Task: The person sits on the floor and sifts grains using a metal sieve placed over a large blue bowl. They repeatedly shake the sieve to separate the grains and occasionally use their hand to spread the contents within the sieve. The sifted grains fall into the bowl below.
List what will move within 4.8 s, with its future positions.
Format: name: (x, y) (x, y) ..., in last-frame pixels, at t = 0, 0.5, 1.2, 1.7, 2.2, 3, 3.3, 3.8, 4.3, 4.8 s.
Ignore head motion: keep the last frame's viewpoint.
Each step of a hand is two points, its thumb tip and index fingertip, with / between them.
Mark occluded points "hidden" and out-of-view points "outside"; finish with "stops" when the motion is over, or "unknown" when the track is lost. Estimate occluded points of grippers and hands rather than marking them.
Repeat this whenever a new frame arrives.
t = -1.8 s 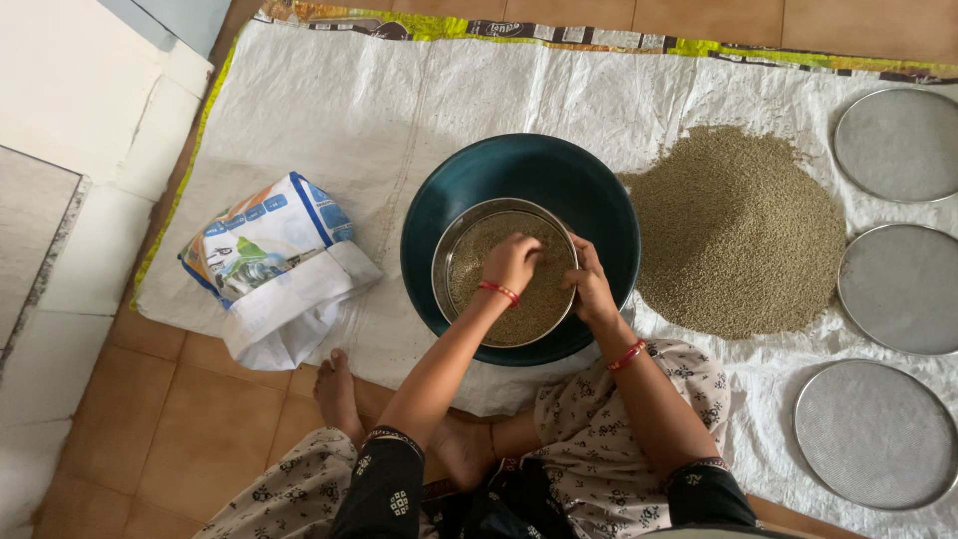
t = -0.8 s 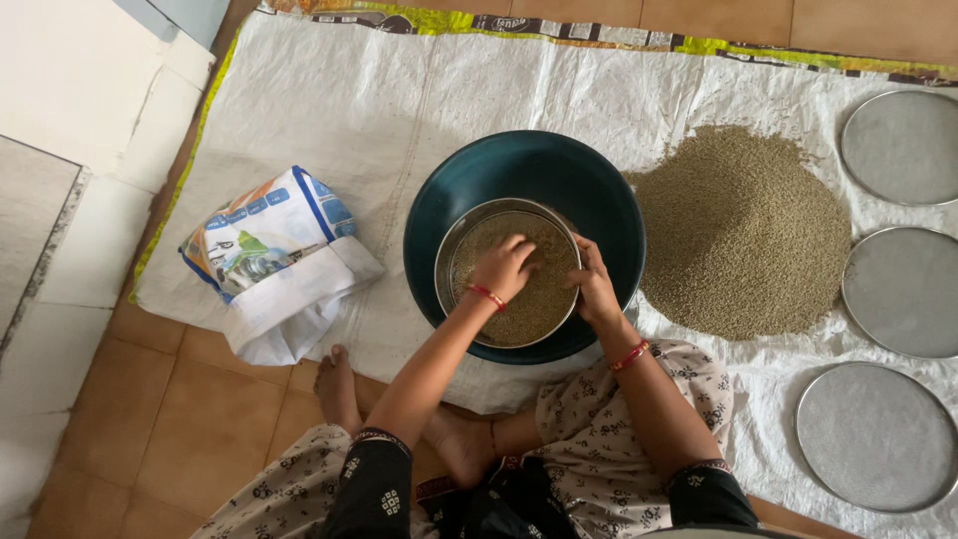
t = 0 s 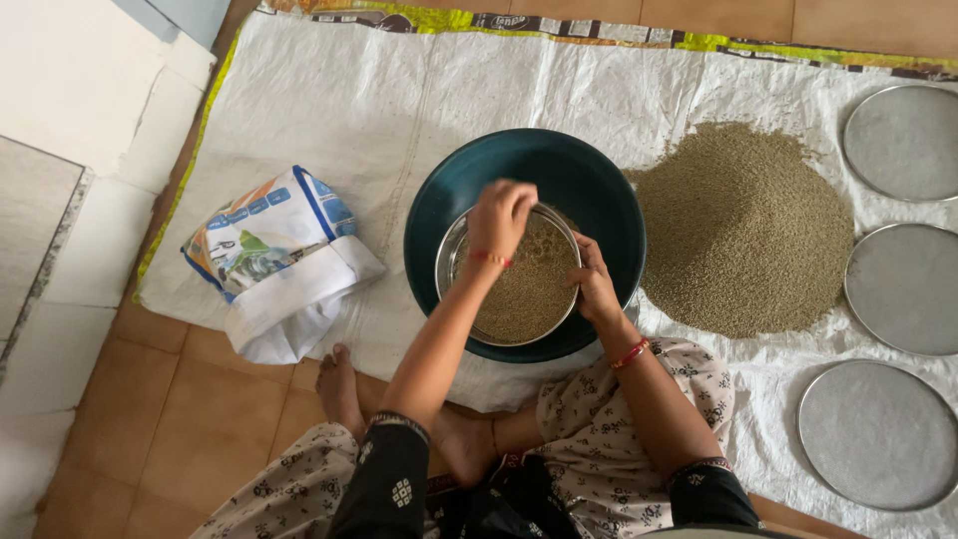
round metal sieve with grains: (509, 273) (530, 239) (531, 250) (528, 253) (516, 265) (516, 269) (517, 268) (518, 268) (543, 257) (539, 253)
left hand: (533, 198)/(531, 194) (421, 239)/(421, 223) (423, 266)/(432, 251) (418, 268)/(429, 255) (421, 262)/(438, 248) (429, 263)/(442, 245) (437, 264)/(443, 245) (450, 267)/(441, 247) (465, 269)/(464, 252) (450, 269)/(461, 247)
right hand: (569, 279)/(566, 235) (587, 272)/(594, 226) (597, 262)/(594, 232) (591, 268)/(586, 232) (580, 272)/(572, 230) (584, 280)/(573, 226) (587, 280)/(576, 226) (587, 273)/(574, 226) (630, 231)/(607, 214) (622, 235)/(610, 211)

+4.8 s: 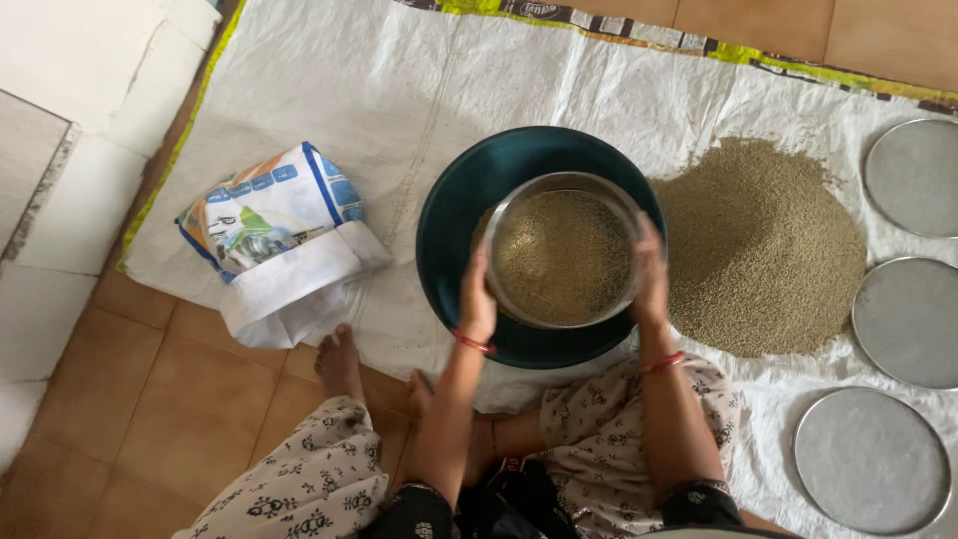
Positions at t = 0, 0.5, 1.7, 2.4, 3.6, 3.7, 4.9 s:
round metal sieve with grains: (564, 250) (515, 279) (538, 259) (531, 278) (544, 267) (536, 288) (540, 266)
left hand: (473, 258)/(483, 236) (412, 268)/(413, 249) (434, 267)/(427, 245) (436, 276)/(425, 243) stops
right hand: (653, 240)/(639, 214) (581, 289)/(580, 250) (597, 266)/(596, 243) (602, 271)/(594, 242) (607, 274)/(602, 240) (601, 278)/(595, 243) (600, 280)/(596, 243)

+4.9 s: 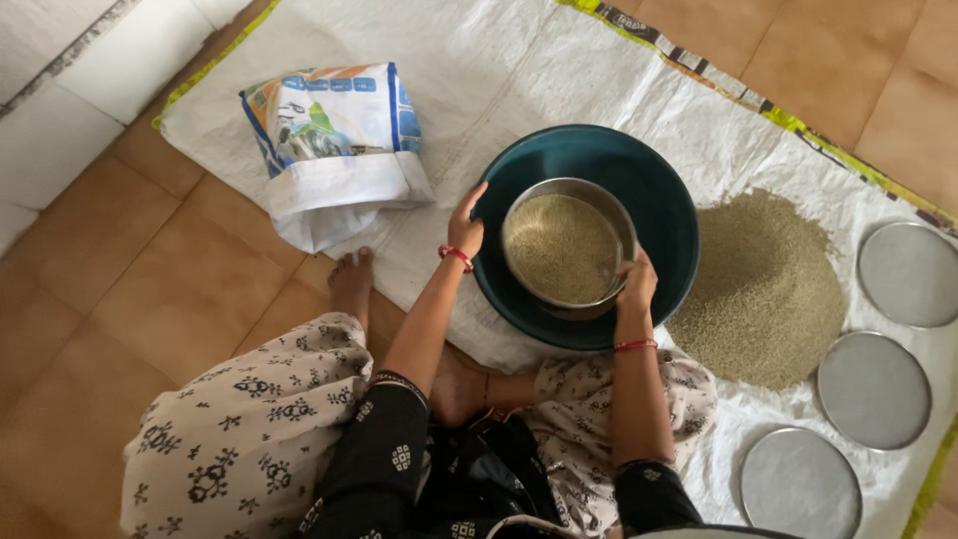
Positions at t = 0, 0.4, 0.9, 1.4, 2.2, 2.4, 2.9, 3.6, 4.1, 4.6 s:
round metal sieve with grains: (569, 243) (563, 254) (562, 256) (561, 261) (565, 253) (559, 255) (568, 246) (574, 242) (567, 248) (562, 253)

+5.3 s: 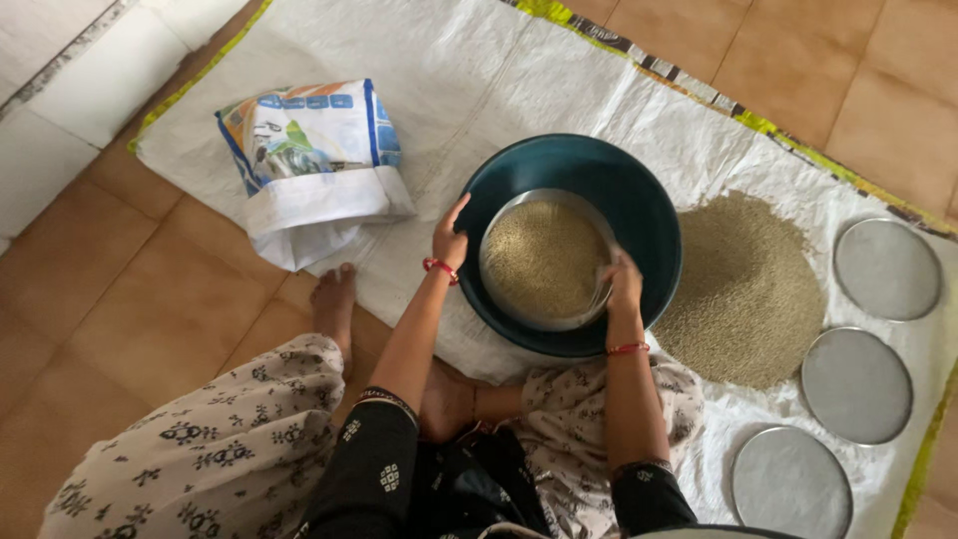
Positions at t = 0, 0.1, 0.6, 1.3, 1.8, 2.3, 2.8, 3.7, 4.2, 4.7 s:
round metal sieve with grains: (546, 259) (548, 264) (545, 269) (547, 259) (557, 248) (593, 228) (597, 221) (582, 223) (542, 244) (528, 256)
left hand: (459, 238)/(469, 198) (460, 235)/(468, 195) (457, 235)/(466, 195) (456, 240)/(464, 200) (455, 240)/(461, 201) (455, 240)/(461, 201) (456, 243)/(461, 205) (458, 245)/(465, 206) (458, 228)/(461, 209) (448, 226)/(425, 213)
right hand: (610, 271)/(612, 239) (608, 270)/(611, 241) (606, 268)/(605, 240) (611, 267)/(609, 240) (614, 269)/(619, 239) (627, 269)/(651, 241) (626, 264)/(649, 241) (622, 260)/(643, 242) (589, 276)/(603, 249) (598, 260)/(597, 244)

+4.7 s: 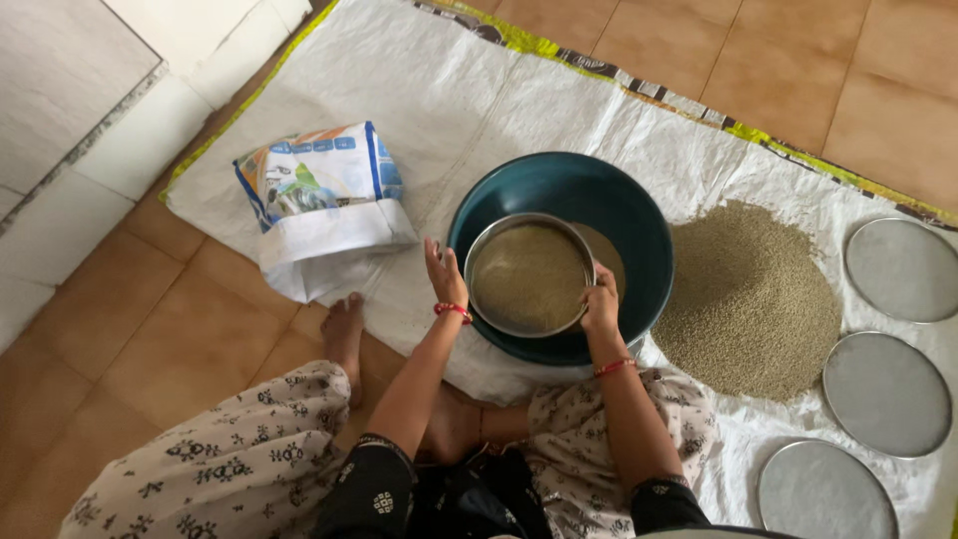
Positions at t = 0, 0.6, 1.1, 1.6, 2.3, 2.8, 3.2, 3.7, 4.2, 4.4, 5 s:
round metal sieve with grains: (530, 275) (526, 275) (538, 267) (548, 261) (545, 258) (525, 242) (526, 237) (527, 231) (541, 221) (543, 222) (555, 218)
left hand: (447, 251)/(427, 239) (446, 274)/(440, 260) (468, 264)/(459, 248) (493, 257)/(481, 225) (491, 252)/(472, 221) (474, 238)/(457, 211) (512, 252)/(507, 236) (509, 247)/(507, 239) (509, 222)/(524, 223) (514, 226)/(531, 222) (522, 243)/(535, 237)
right hand: (600, 275)/(598, 259) (593, 277)/(593, 248) (599, 283)/(602, 247) (609, 273)/(608, 247) (607, 265)/(603, 245) (565, 289)/(561, 280) (565, 281)/(574, 258) (566, 274)/(574, 256) (571, 270)/(577, 253) (573, 269)/(571, 252) (582, 268)/(583, 246)

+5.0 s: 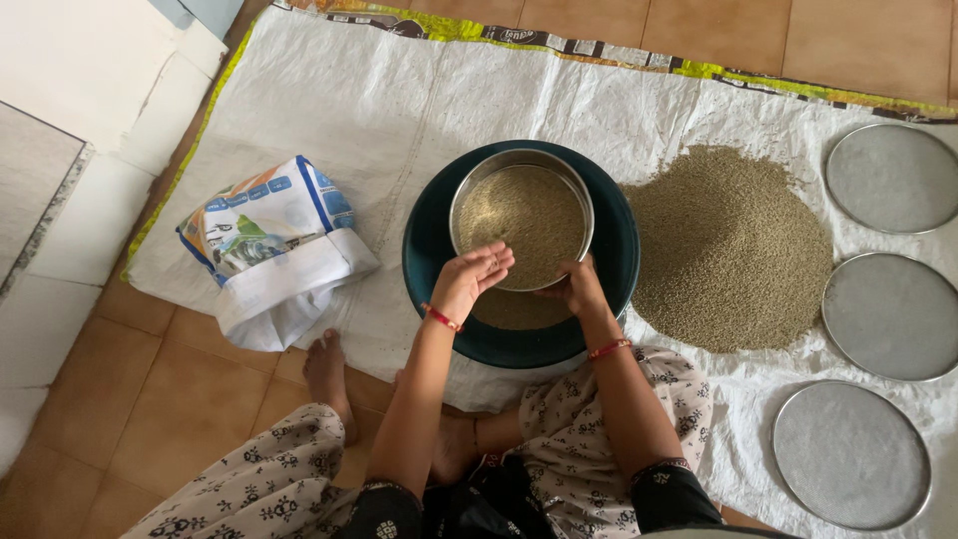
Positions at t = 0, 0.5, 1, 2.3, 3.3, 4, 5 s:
round metal sieve with grains: (521, 220) (526, 216) (512, 227) (510, 232) (506, 235) (511, 230) (514, 227)
left hand: (486, 258)/(501, 247) (492, 265)/(506, 252) (520, 248)/(515, 223) (483, 237)/(484, 220) (533, 252)/(530, 243) (505, 242)/(517, 235) (512, 247)/(519, 242)

